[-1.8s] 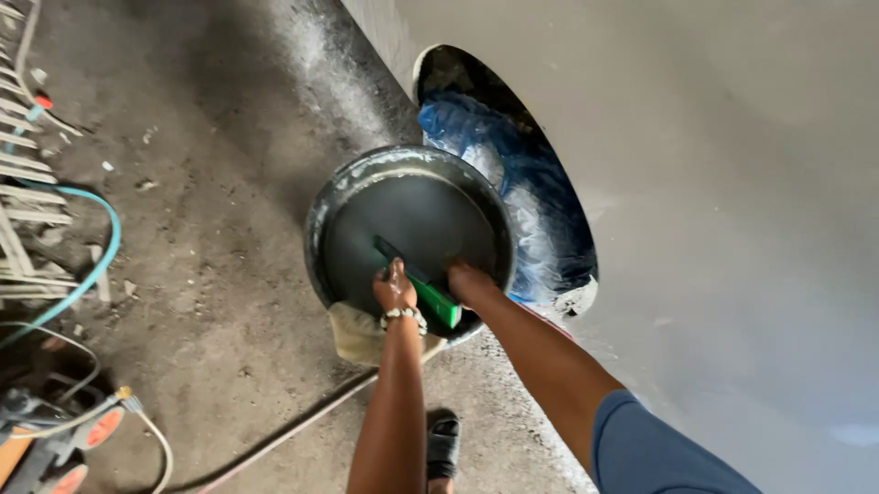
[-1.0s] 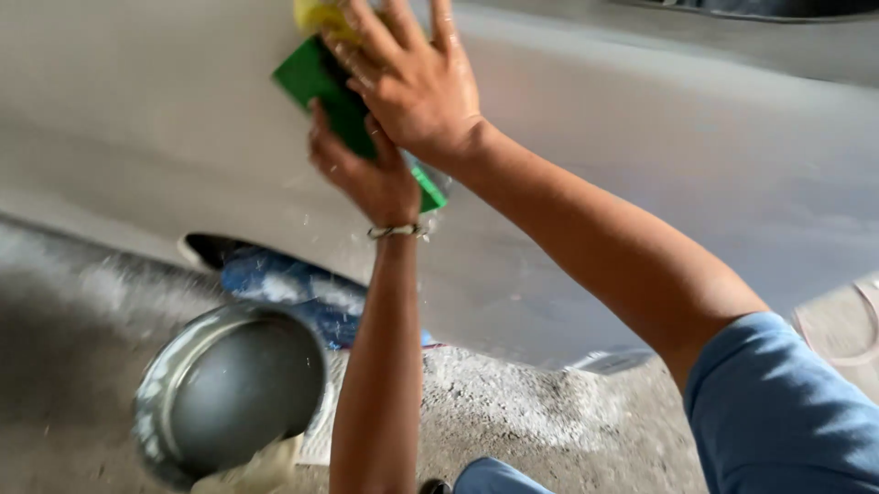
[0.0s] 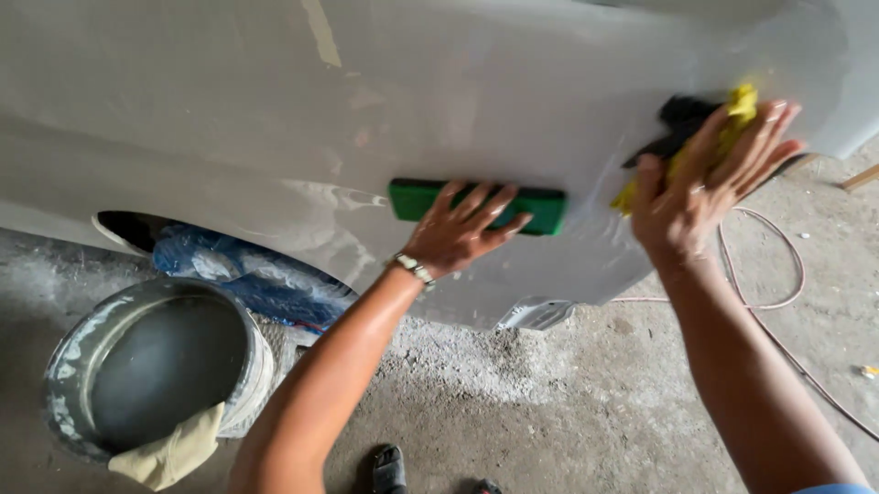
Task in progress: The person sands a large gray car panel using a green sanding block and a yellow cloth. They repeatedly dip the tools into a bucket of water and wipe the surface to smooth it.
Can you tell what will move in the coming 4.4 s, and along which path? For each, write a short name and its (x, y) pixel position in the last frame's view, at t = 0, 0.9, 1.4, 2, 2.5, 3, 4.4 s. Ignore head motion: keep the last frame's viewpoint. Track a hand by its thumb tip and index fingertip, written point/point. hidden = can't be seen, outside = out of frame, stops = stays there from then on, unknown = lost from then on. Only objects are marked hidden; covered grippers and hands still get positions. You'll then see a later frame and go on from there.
green sanding block: (477, 207) (234, 188) (270, 119) (94, 114) (2, 47) (122, 106) (49, 42)
yellow and black cloth: (691, 144) (427, 190) (410, 94) (70, 35) (66, 15) (149, 56) (179, 37)
left hand: (494, 232)/(527, 215) (264, 209)/(217, 173) (310, 151)/(248, 107) (133, 115)/(43, 89) (78, 72)/outside (171, 132)/(102, 106) (124, 73)/(53, 41)
right hand: (661, 158)/(725, 107) (442, 219)/(416, 193) (417, 117)/(399, 81) (65, 39)/(8, 1) outside (171, 90)/(121, 26) (204, 52)/(179, 21)

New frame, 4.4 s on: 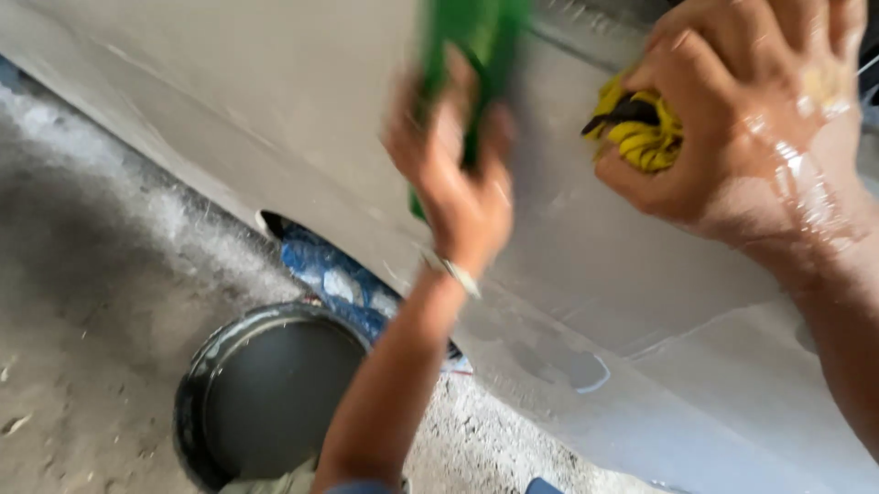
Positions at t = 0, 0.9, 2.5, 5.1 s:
green sanding block: (467, 75) (522, 162) (417, 202) (502, 237)
yellow and black cloth: (637, 126) (638, 124) (446, 78) (449, 65)
left hand: (518, 131)/(479, 78) (529, 170)/(489, 130) (452, 209)/(409, 192) (502, 237)/(457, 208)
right hand: (648, 151)/(673, 118) (654, 132)/(672, 98) (446, 113)/(412, 46) (437, 101)/(414, 33)

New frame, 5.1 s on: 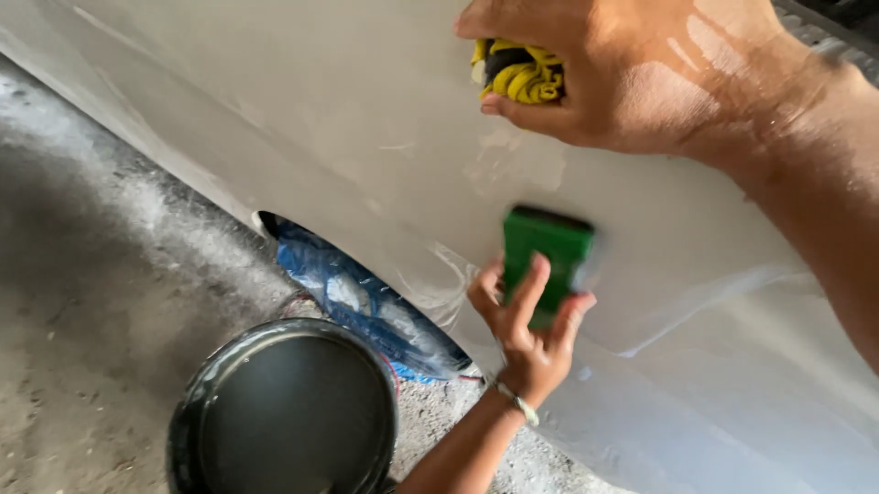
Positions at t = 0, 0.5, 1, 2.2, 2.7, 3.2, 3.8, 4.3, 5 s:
green sanding block: (544, 268) (427, 161) (455, 122) (502, 123) (405, 108) (487, 170) (700, 360) (413, 388) (299, 439)
yellow and black cloth: (519, 71) (538, 44) (527, 17) (528, 4) (553, 29) (830, 290) (823, 412) outside (334, 472)
left hand: (542, 267)/(492, 231) (483, 176)/(422, 142) (508, 147)/(441, 109) (530, 143)/(482, 86) (474, 127)/(418, 86) (525, 196)/(469, 161) (709, 384)/(736, 371) (421, 421)/(408, 375) (323, 412)/(309, 387)
right hand: (498, 114)/(480, 28) (531, 70)/(501, 14) (524, 27)/outside outside (577, 6)/outside (804, 310)/(806, 256) (808, 418)/(809, 399) (599, 485)/(594, 460) (320, 452)/(323, 443)

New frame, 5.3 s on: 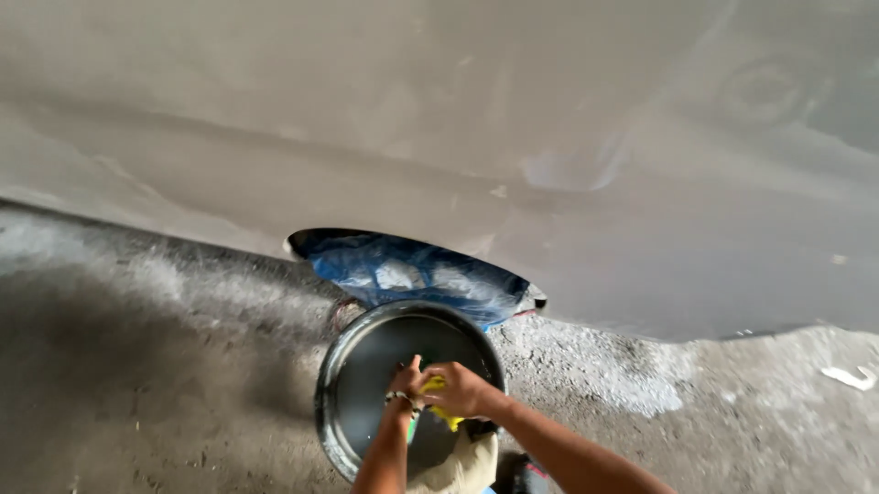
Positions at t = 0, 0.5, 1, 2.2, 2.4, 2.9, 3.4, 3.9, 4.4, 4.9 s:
green sanding block: (416, 398) (387, 386) (527, 254) (419, 344) (417, 378) (461, 414) (474, 409) (481, 419) (441, 411) (461, 405)
yellow and black cloth: (441, 399) (418, 358) (655, 130) (483, 327) (467, 379) (507, 419) (495, 408) (477, 393) (440, 398) (472, 402)
left hand: (434, 372)/(420, 356) (413, 355)/(413, 355) (564, 281)/(570, 235) (445, 333)/(436, 308) (434, 355)/(417, 348) (468, 384)/(446, 386) (488, 365)/(489, 369) (479, 370)/(492, 374) (443, 371)/(461, 383) (469, 409)/(456, 364)
right hand: (425, 401)/(422, 393) (405, 339)/(418, 345) (581, 171)/(625, 122) (477, 319)/(477, 305) (455, 361)/(465, 349) (495, 402)/(494, 393) (516, 369)/(487, 375) (494, 407)/(500, 373) (438, 417)/(458, 391) (449, 422)/(504, 393)

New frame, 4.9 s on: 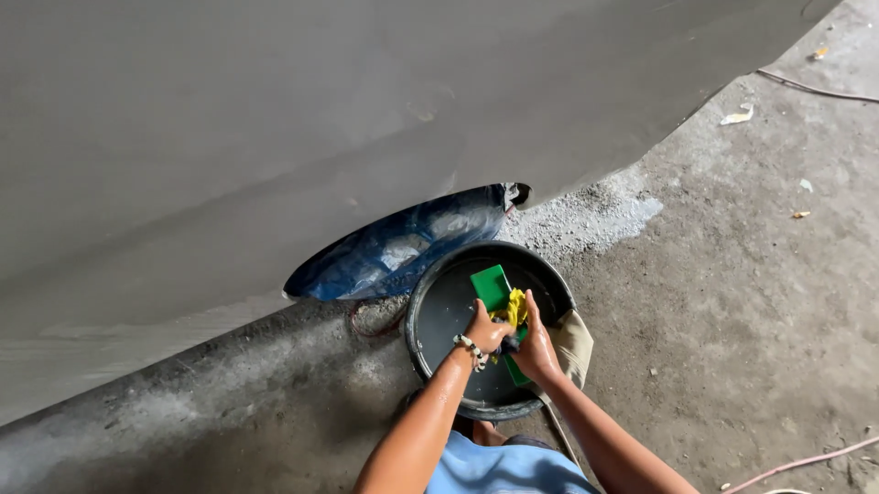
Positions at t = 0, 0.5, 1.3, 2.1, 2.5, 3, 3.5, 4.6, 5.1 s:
green sanding block: (505, 324) (514, 327) (518, 356) (502, 341) (508, 329) (483, 358) (451, 364) (474, 360) (463, 369)
yellow and black cloth: (511, 316) (497, 322) (456, 334) (527, 325) (521, 323) (451, 366) (422, 364) (475, 326) (428, 318)
left hand: (512, 323)/(477, 300) (487, 319)/(488, 318) (473, 334)/(458, 333) (535, 333)/(526, 324) (535, 343)/(514, 311) (472, 365)/(455, 344) (431, 339)/(428, 340) (487, 334)/(474, 324) (443, 333)/(431, 311)
right hand: (507, 342)/(531, 290) (510, 348)/(530, 285) (500, 339)/(507, 338) (514, 326)/(503, 324) (523, 320)/(505, 321) (491, 349)/(473, 344) (464, 352)/(450, 342) (488, 343)/(470, 343) (475, 350)/(456, 356)

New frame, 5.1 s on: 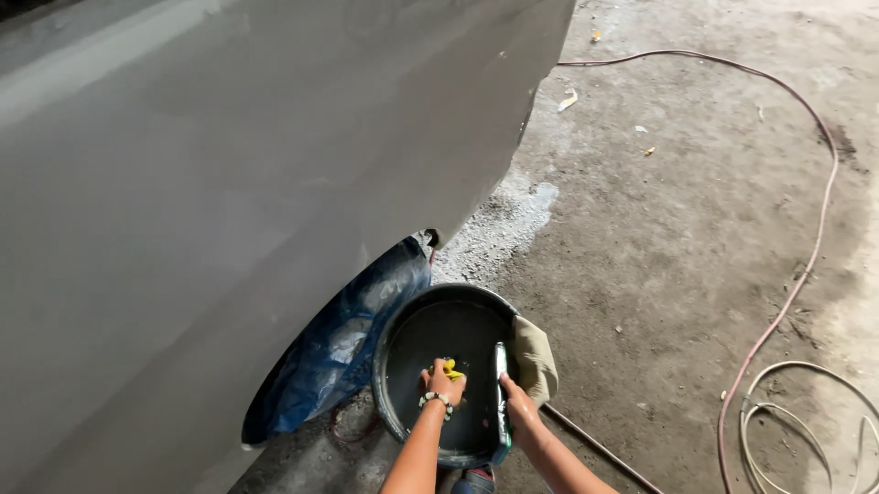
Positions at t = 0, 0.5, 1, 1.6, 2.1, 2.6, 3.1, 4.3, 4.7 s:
green sanding block: (501, 398) (503, 400) (491, 370) (513, 372) (494, 364) (464, 377) (290, 260) (393, 105) (328, 126)
yellow and black cloth: (448, 370) (476, 380) (456, 377) (466, 366) (513, 354) (361, 245) (77, 264) outside outside
left hand: (468, 377)/(447, 363) (487, 386)/(477, 379) (445, 354)/(456, 361) (467, 349)/(464, 343) (527, 351)/(510, 344) (376, 273)/(379, 258) (121, 337)/(93, 239) (42, 362)/outside outside/(17, 335)
right hand: (503, 375)/(490, 390) (505, 368)/(492, 385) (503, 348)/(482, 363) (516, 347)/(499, 359) (511, 362)/(494, 359) (472, 356)/(463, 355) (286, 264)/(316, 216) (365, 92)/(414, 37) (302, 121)/(348, 55)

